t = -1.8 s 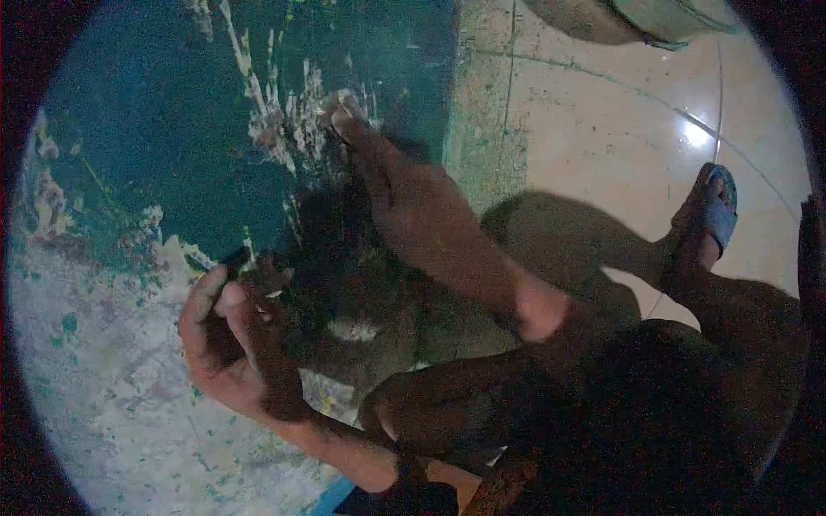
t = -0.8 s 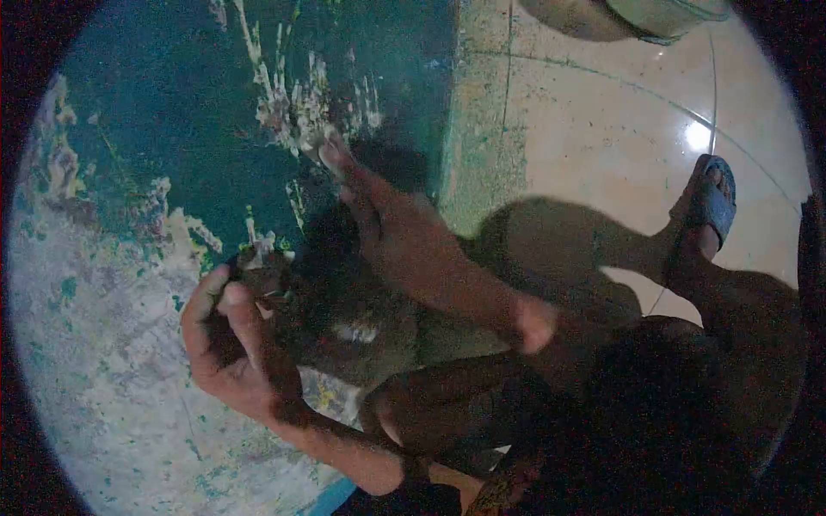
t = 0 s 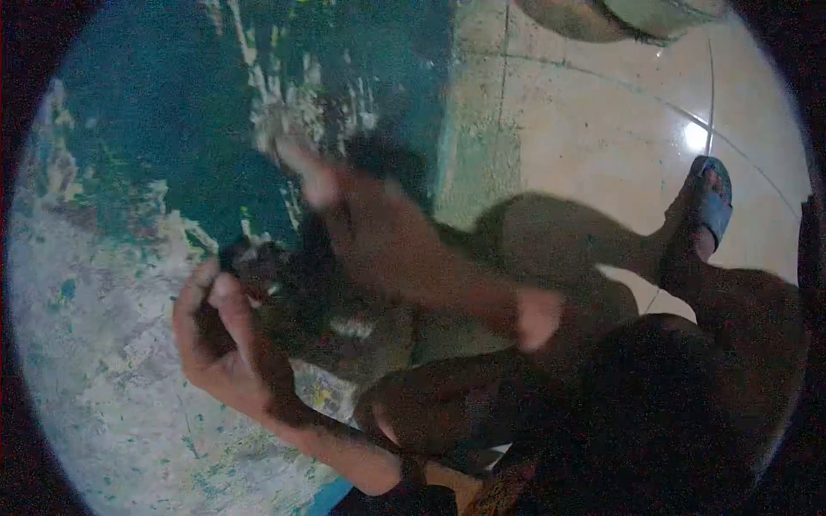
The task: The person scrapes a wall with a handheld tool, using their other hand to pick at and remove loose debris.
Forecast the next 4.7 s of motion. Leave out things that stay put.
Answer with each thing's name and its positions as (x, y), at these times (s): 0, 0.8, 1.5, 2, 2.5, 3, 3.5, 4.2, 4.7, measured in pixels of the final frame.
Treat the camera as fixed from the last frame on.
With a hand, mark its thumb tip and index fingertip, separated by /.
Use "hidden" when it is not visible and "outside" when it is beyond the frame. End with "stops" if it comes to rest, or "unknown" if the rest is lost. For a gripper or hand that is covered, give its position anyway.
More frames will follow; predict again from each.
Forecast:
metal paint scraper: (294, 155) (316, 79) (341, 96) (330, 127) (331, 58) (321, 78) (336, 40) (363, 51) (362, 48)
left hand: (223, 276)/(213, 259) (231, 261)/(223, 242) (249, 223)/(237, 211) (249, 249)/(237, 236) (238, 236)/(230, 219) (233, 243)/(221, 229) (232, 266)/(221, 249) (235, 226)/(222, 213) (230, 209)/(218, 194)
right hand: (315, 184)/(293, 136) (316, 114)/(306, 69) (356, 124)/(340, 93) (357, 171)/(340, 115) (338, 75)/(317, 50) (329, 106)/(305, 76) (324, 110)/(319, 79) (372, 98)/(360, 41) (365, 36)/outside

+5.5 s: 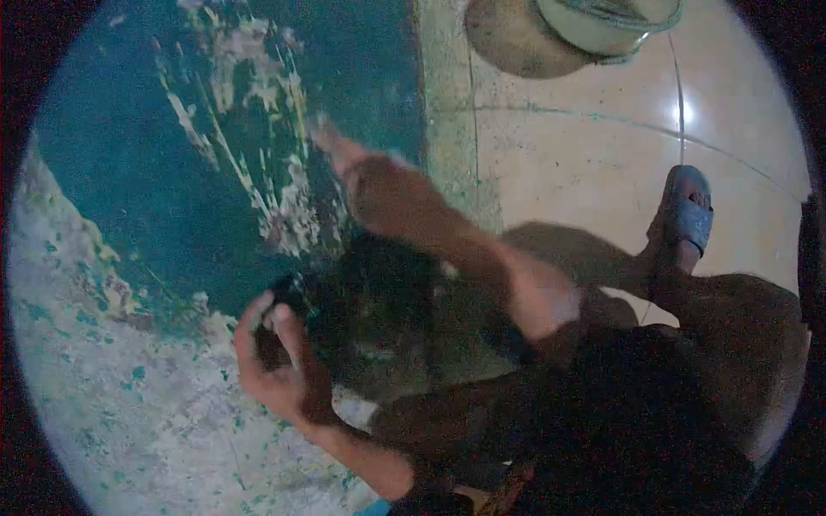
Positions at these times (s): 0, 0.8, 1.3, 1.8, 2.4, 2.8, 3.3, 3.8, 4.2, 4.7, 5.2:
metal paint scraper: (334, 143) (320, 168) (326, 133) (324, 150) (318, 156) (311, 125) (320, 125) (327, 153) (315, 130) (297, 154) (287, 182)
left hand: (276, 304)/(264, 292) (290, 311)/(277, 296) (291, 325)/(278, 310) (281, 316)/(270, 303) (279, 316)/(267, 301) (284, 334)/(274, 320) (285, 338)/(271, 326) (272, 316)/(259, 300) (280, 312)/(264, 298) (278, 304)/(263, 290) (273, 337)/(258, 321)
right hand: (341, 148)/(319, 116) (333, 181)/(311, 158) (327, 169)/(308, 137) (340, 187)/(319, 159) (323, 174)/(300, 148) (312, 146)/(298, 118) (327, 166)/(316, 134) (329, 171)/(312, 132) (315, 133)/(296, 110) (316, 186)/(291, 154) (293, 201)/(276, 170)

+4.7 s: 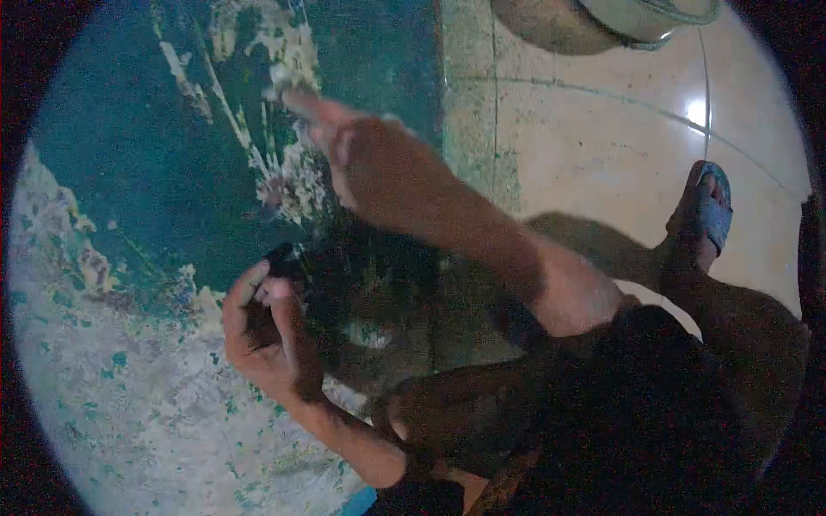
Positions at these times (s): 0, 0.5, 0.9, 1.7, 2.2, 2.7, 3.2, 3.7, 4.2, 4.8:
metal paint scraper: (305, 107) (291, 138) (313, 77) (295, 93) (303, 74) (278, 27) (268, 22) (273, 11) (287, 50) (300, 112)
left hand: (277, 280)/(260, 263) (270, 317)/(254, 299) (275, 322)/(260, 303) (267, 315)/(253, 298) (277, 311)/(260, 294) (277, 309)/(263, 293) (274, 317)/(258, 300) (276, 321)/(257, 303) (270, 333)/(252, 316) (266, 329)/(249, 313)
right hand: (325, 143)/(297, 108) (298, 159)/(279, 125) (298, 102)/(285, 82) (303, 103)/(300, 81) (302, 98)/(292, 78) (303, 85)/(288, 70) (292, 128)/(282, 69) (301, 80)/(274, 45) (299, 103)/(281, 61) (312, 151)/(288, 104)

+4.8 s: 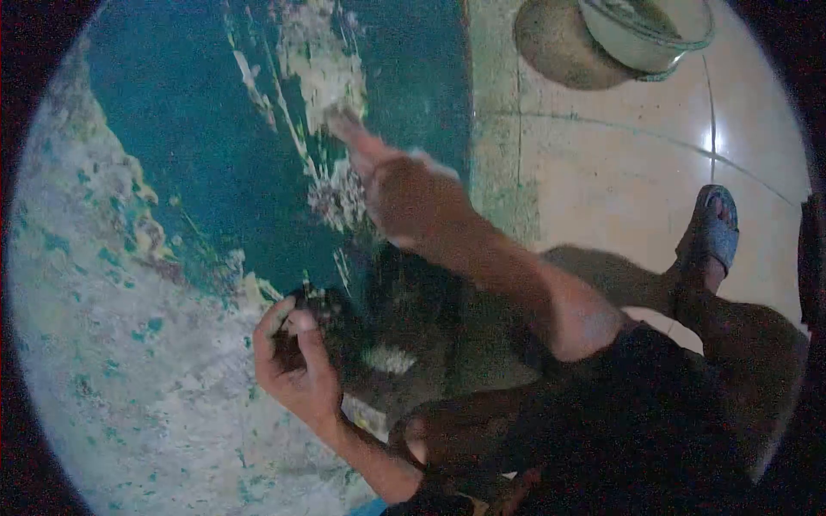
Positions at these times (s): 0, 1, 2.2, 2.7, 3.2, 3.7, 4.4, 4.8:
metal paint scraper: (351, 133) (336, 131) (305, 77) (376, 245) (368, 230) (342, 162) (280, 197) (290, 258)
left hand: (302, 317)/(288, 303) (298, 314)/(281, 301) (306, 319)/(290, 304) (304, 300)/(285, 282) (251, 243)/(272, 228) (321, 155)/(345, 158) unknown
right hand: (360, 167)/(340, 125) (342, 188)/(330, 127) (325, 119)/(297, 80) (390, 271)/(380, 227) (419, 246)/(386, 210) (378, 203)/(339, 144) (293, 254)/(269, 188) (297, 311)/(291, 264)

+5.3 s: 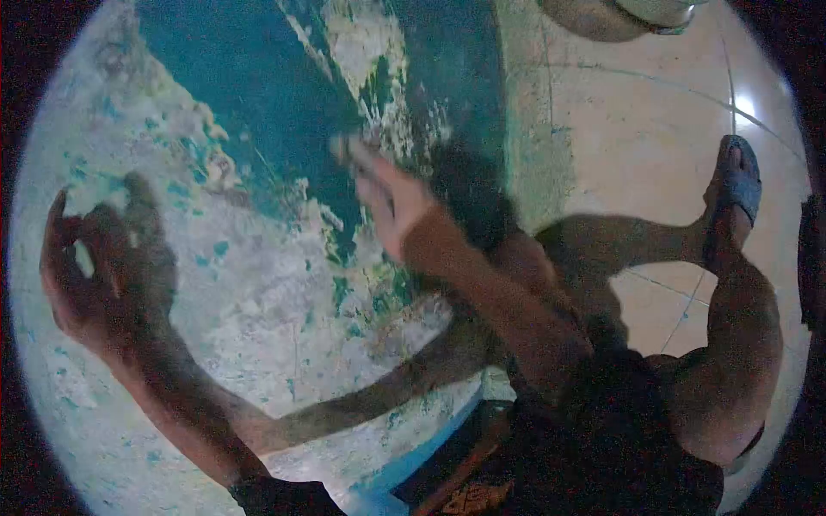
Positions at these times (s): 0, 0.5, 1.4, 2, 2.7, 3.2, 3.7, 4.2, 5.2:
metal paint scraper: (361, 164) (344, 237) (366, 226) (341, 262) (379, 213) (383, 209) (371, 214) (364, 193) (370, 237)
left hand: (103, 212)/(72, 201) (137, 211)/(118, 180) (143, 215)/(129, 184) (143, 205)/(130, 177) (199, 223)/(203, 179) (197, 226)/(195, 188) (203, 228)/(201, 190) (212, 218)/(209, 178) (203, 210)/(199, 174)
right hand: (364, 181)/(356, 143) (356, 249)/(346, 209) (370, 272)/(353, 237) (349, 285)/(333, 246) (388, 263)/(370, 216) (388, 269)/(378, 218) (377, 259)/(358, 207) (376, 252)/(344, 207) (368, 262)/(361, 218)

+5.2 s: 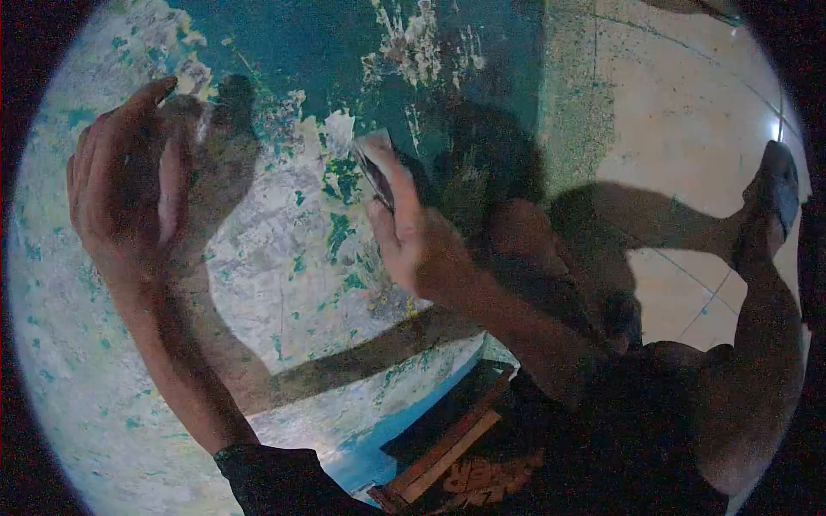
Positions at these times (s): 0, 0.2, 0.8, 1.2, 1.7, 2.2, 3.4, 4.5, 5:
metal paint scraper: (381, 168) (377, 176) (392, 147) (405, 129) (388, 195) (424, 138) (435, 149) (436, 128) (423, 142)
left hand: (166, 133)/(160, 88) (164, 131)/(159, 88) (165, 124)/(156, 89) (164, 128)/(154, 90) (167, 125)/(161, 83) (176, 115)/(172, 73) (177, 125)/(172, 85) (185, 121)/(183, 80) (187, 117)/(181, 78)
right hand: (376, 199)/(371, 144) (373, 218)/(373, 158) (388, 184)/(388, 137) (393, 162)/(396, 116) (382, 207)/(388, 158) (421, 144)/(426, 111) (437, 202)/(427, 157) (439, 192)/(429, 147) (424, 198)/(419, 149)

